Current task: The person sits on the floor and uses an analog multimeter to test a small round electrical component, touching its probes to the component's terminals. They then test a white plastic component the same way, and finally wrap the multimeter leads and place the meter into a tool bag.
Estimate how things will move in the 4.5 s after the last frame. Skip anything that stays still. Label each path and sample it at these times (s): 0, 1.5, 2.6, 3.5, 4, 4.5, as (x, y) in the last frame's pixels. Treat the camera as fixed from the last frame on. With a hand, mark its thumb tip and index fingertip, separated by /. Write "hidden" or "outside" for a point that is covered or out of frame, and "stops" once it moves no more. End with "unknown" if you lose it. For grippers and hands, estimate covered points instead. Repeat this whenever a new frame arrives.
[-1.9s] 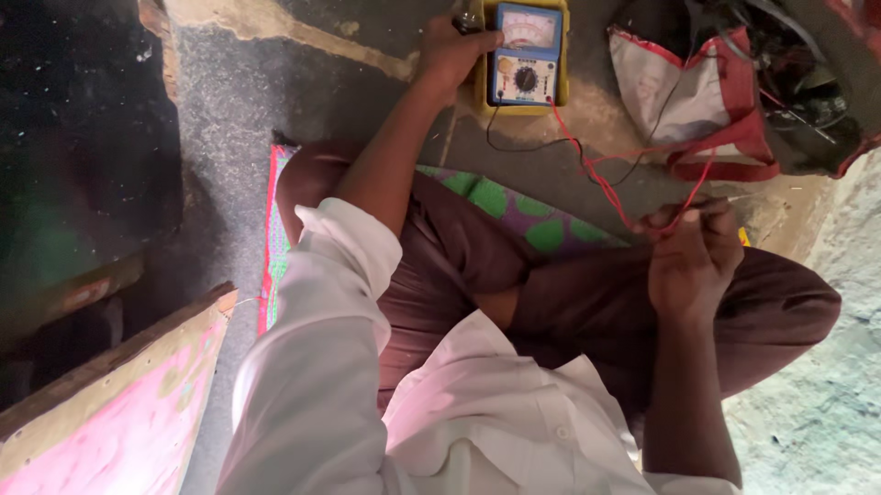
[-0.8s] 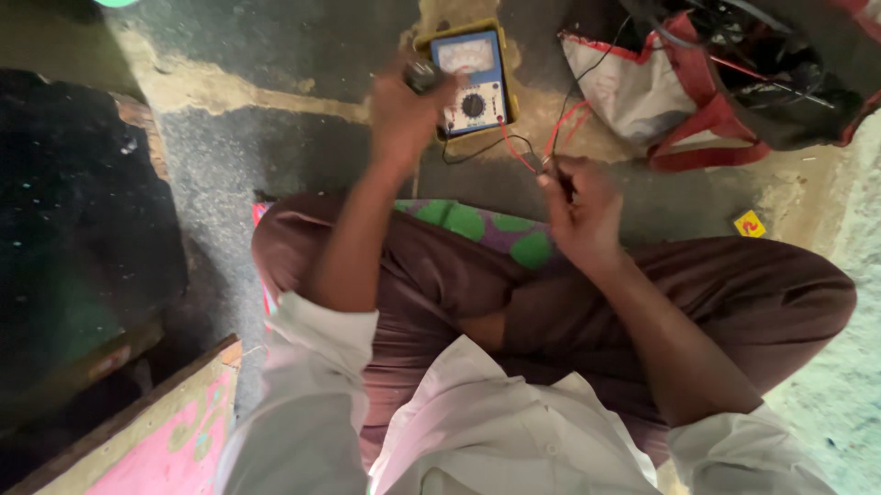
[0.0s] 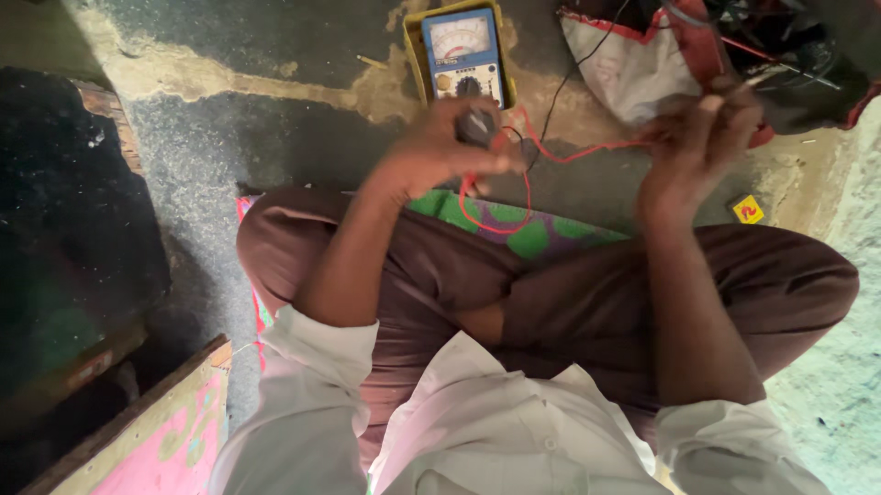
black cylindrical component: (476, 127) (499, 109) (511, 103) (529, 122) stops
red test probe with lead: (663, 136) (533, 135) (535, 138) (554, 149) (553, 148) (542, 163)
black test probe with lead: (730, 96) (558, 158) (587, 138) (582, 141) (585, 133) (563, 143)
left hand: (498, 162)/(492, 146) (532, 129)/(518, 116) (533, 120)/(521, 80) (547, 151)/(550, 104) (548, 148)/(547, 108) (545, 143)/(541, 111)
right hand: (706, 103)/(716, 94) (533, 162)/(552, 131) (569, 123)/(570, 113) (567, 135)/(562, 119) (572, 130)/(582, 106) (556, 144)/(552, 119)

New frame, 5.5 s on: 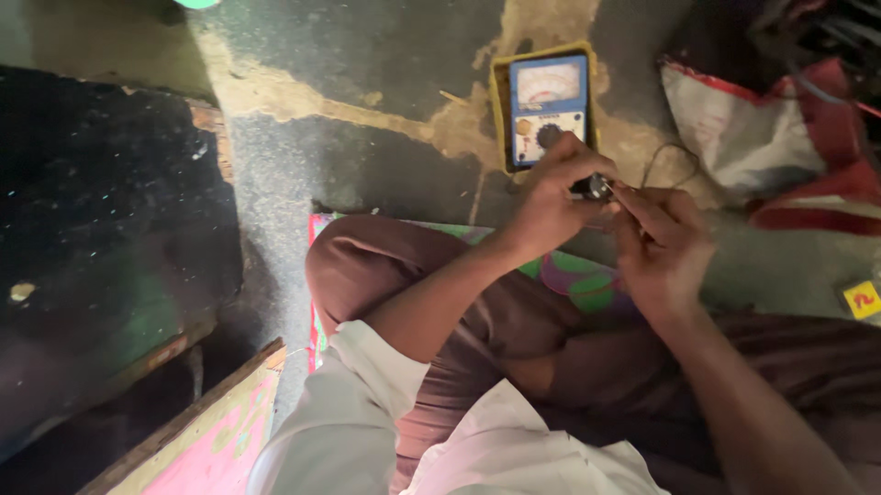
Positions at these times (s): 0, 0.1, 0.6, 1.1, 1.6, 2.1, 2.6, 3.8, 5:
black cylindrical component: (593, 187) (593, 187) (593, 187) (592, 199) (589, 200) (588, 196) (595, 192) (583, 169) (595, 175)
red test probe with lead: hidden hidden (600, 229) (603, 227) (603, 226) (602, 225) (617, 230) (615, 216) (620, 210)
black test probe with lead: (626, 203) (626, 206) (626, 203) (626, 216) (620, 214) (619, 209) (653, 205) (637, 197) (635, 198)
left hand: (615, 206)/(615, 174) (614, 204)/(614, 174) (613, 206)/(612, 172) (612, 210)/(607, 182) (609, 210)/(603, 182) (606, 212)/(601, 181) (613, 211)/(608, 176) (607, 190)/(587, 141) (608, 195)/(605, 148)
right hand: (624, 208)/(621, 185) (626, 207)/(622, 187) (616, 204)/(618, 185) (623, 210)/(618, 198) (617, 213)/(613, 195) (615, 211)/(612, 196) (641, 202)/(650, 173) (631, 208)/(646, 187) (629, 205)/(634, 182)

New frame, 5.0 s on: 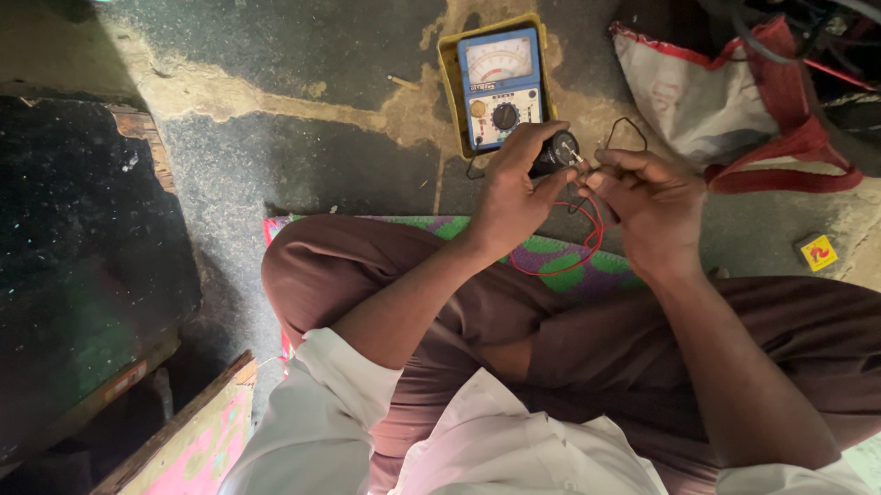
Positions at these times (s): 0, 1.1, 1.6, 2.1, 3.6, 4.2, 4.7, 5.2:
black cylindrical component: (557, 151) (559, 155) (467, 115) (443, 107) hidden hidden (499, 127) (530, 145)
red test probe with lead: (586, 186) (580, 186) (609, 175) (605, 178) (617, 162) (606, 171) (590, 171) (572, 169)
black test probe with lead: (600, 172) (598, 175) (621, 155) (612, 161) (635, 147) (618, 155) (599, 155) (585, 173)
left hand: (573, 171)/(566, 123) (557, 176)/(557, 126) (487, 120)/(465, 91) (461, 116)/(441, 94) outside outside (540, 136)/(521, 111) (570, 162)/(563, 138)
right hand: (594, 179)/(598, 155) (589, 182)/(589, 164) (626, 160)/(619, 141) (614, 161)/(608, 143) (623, 145)/(614, 146) (600, 164)/(602, 137) (602, 164)/(588, 144) (590, 177)/(579, 175)

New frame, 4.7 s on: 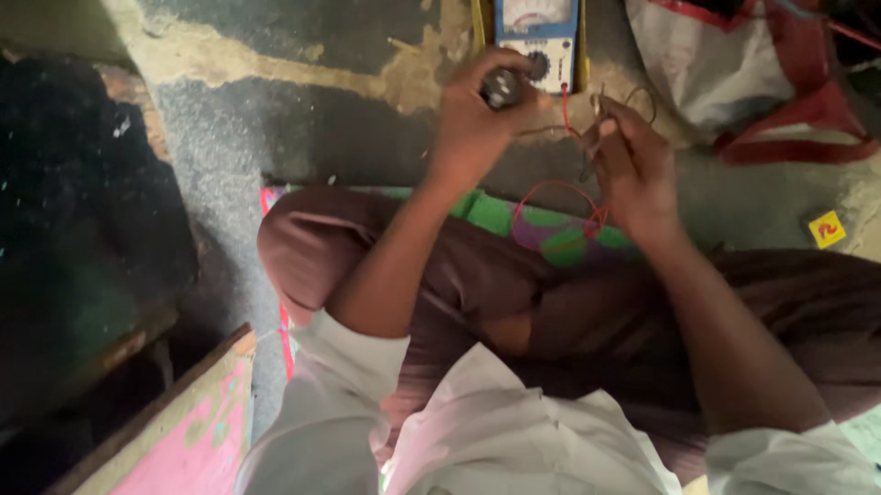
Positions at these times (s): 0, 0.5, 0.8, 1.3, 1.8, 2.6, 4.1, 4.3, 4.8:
black cylindrical component: (501, 88) (532, 107) (529, 104) (521, 94) (525, 98) (571, 120) stops
red test probe with lead: (595, 138) (576, 134) (583, 140) (573, 133) (574, 135) (596, 156) (584, 143) stops
black test probe with lead: (604, 120) (589, 139) (590, 137) (605, 146) (607, 155) (634, 135) (612, 142) stops
left hand: (543, 98)/(524, 70) (574, 126)/(567, 100) (575, 120)/(567, 99) (568, 111)/(559, 83) (573, 119)/(561, 96) (587, 155)/(600, 85) (577, 140)/(582, 102) stops
right hand: (607, 129)/(593, 108) (594, 142)/(583, 140) (580, 149)/(581, 114) (591, 141)/(602, 128) (575, 153)/(583, 135) (615, 129)/(617, 111) (596, 141)/(604, 122) (595, 140)/(601, 117) (591, 137)/(597, 114)

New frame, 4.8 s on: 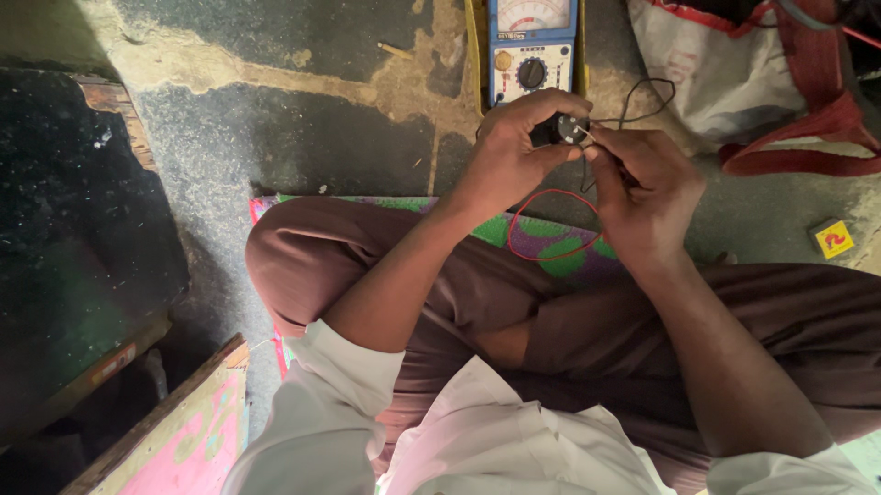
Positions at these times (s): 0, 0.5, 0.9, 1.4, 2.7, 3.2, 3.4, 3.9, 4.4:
black test probe with lead: (611, 154) (607, 155) (607, 156) (633, 152) (642, 141) (643, 140) (642, 142) (641, 142) (636, 127)
right hand: (591, 148)/(598, 124) (592, 148)/(597, 127) (588, 152)/(593, 129) (616, 153)/(627, 129) (624, 133)/(633, 135) (623, 131)/(633, 135) (621, 132)/(631, 134) (618, 133)/(630, 135) (628, 133)/(627, 109)

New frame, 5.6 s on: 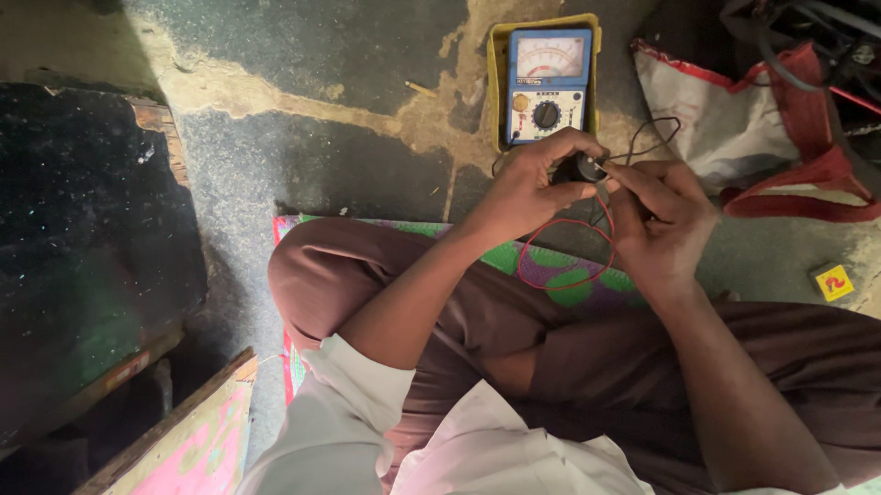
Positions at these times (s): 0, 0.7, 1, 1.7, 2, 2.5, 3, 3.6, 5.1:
black cylindrical component: (582, 168) (584, 167) (585, 167) (590, 171) (587, 165) (587, 162) (568, 159) (556, 160) outside
black test probe with lead: (624, 187) (625, 188) (627, 188) (643, 185) (649, 182) (644, 187) (641, 187) (602, 191) hidden
left hand: (592, 193)/(599, 156) (594, 192)/(600, 154) (599, 191)/(599, 156) (593, 197)/(604, 159) (594, 190)/(603, 146) (594, 186)/(602, 147) (579, 179)/(568, 137) (562, 161)/(554, 117) (876, 80)/outside
right hand: (617, 185)/(614, 167) (615, 183)/(614, 165) (615, 187)/(614, 168) (623, 174)/(630, 172) (633, 174)/(637, 171) (625, 176)/(631, 168) (630, 182)/(635, 168) (590, 197)/(610, 175) (523, 201)/(523, 200)

